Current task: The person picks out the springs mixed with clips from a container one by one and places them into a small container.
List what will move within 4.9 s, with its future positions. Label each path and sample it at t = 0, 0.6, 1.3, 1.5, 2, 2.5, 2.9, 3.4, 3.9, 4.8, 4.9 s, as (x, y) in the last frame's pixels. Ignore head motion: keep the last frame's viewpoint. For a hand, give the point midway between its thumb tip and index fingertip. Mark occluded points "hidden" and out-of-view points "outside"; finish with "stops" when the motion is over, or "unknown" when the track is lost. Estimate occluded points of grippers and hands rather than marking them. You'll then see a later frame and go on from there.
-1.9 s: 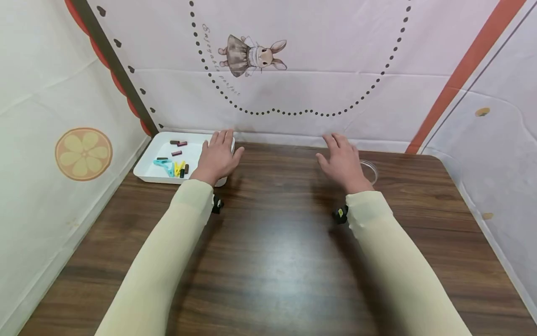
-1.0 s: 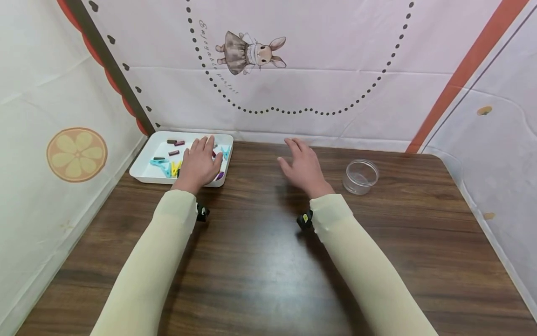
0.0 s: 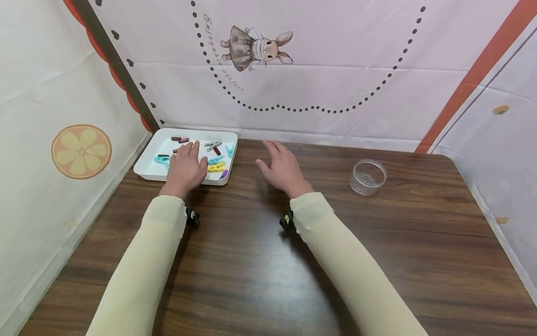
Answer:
white rectangular tray: (186, 156) (186, 156) (186, 156) (186, 156) (189, 156) (189, 157) (189, 156) (189, 157) (197, 160) (223, 166) (225, 167)
left hand: (197, 148) (183, 151) (169, 151) (165, 152) (147, 156) (138, 161) (135, 162) (134, 163) (141, 166) (169, 171) (172, 171)
right hand: (257, 150) (240, 158) (231, 163) (228, 163) (225, 162) (223, 164) (226, 163) (225, 163) (234, 165) (262, 171) (264, 172)

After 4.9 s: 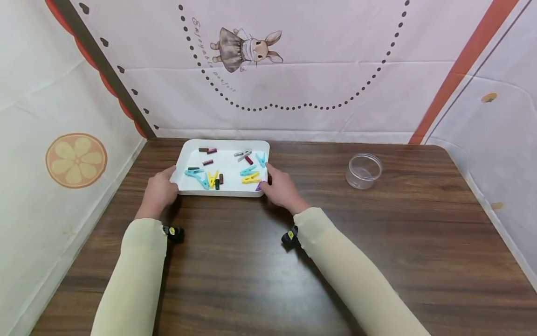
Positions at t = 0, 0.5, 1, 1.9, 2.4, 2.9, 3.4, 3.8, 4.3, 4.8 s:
white rectangular tray: (221, 168) (236, 170) (253, 171) (268, 175) stops
left hand: (168, 175) (183, 176) (200, 176) (216, 178) stops
right hand: (260, 172) (277, 174) (295, 176) (312, 181) (314, 182) (320, 170) (346, 154) (361, 151) (364, 157) (360, 161)

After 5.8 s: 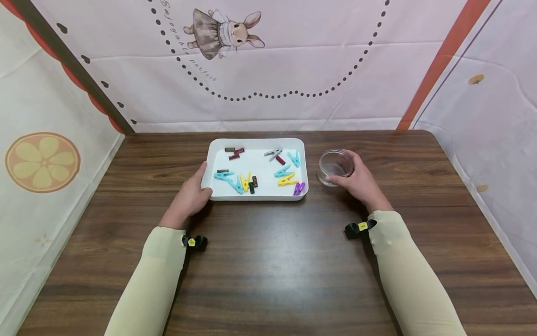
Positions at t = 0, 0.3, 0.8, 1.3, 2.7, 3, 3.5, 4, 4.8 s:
brown spring: (255, 181) (255, 181) (255, 181) (255, 181) (255, 181) (255, 181) (255, 181) (259, 179) (265, 175)
left hand: (201, 174) (201, 174) (200, 175) (200, 174) (234, 172) (245, 176) (253, 180) (256, 181) (263, 178)

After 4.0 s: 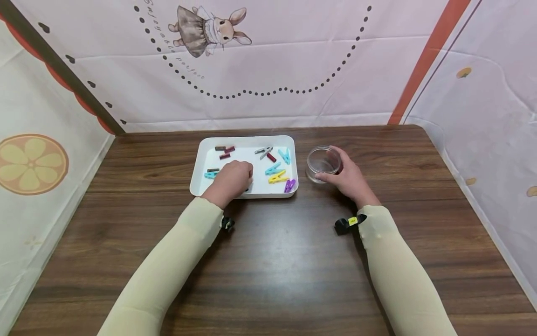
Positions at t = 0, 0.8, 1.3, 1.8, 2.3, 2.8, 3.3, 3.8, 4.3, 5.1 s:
brown spring: (249, 177) (255, 173) (266, 168) (286, 165) (306, 161) (315, 159) (315, 161) hidden hidden hidden
left hand: (246, 180) (253, 176) (264, 170) (283, 167) (301, 162) (310, 159) (310, 161) (305, 156) (292, 158) (266, 165)

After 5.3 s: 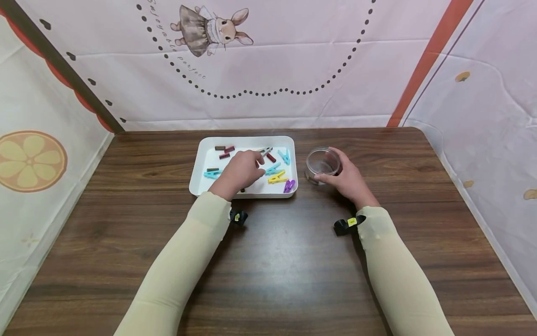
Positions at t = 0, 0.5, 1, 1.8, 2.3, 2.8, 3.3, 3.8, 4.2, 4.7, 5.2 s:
dark green spring: (243, 190) (243, 190) (243, 190) hidden hidden hidden hidden (272, 168) (280, 165) (293, 161) (304, 160)
left hand: (259, 168) (251, 174) (246, 174) (240, 177) (237, 186) (242, 181) (258, 173) (270, 166) (278, 165) (291, 161) (301, 161)

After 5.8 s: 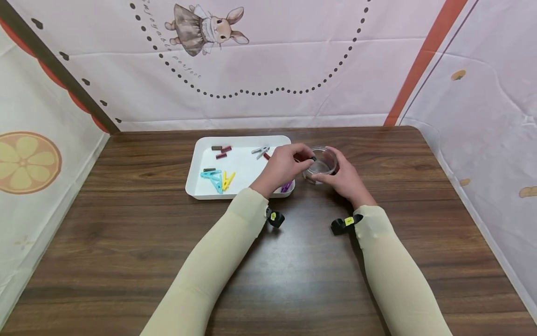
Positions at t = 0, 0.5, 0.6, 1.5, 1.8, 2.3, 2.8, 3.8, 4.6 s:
left hand: (311, 160) (315, 160) (315, 160) (306, 156) (298, 156) (277, 158) (258, 159) (224, 157) (211, 162)

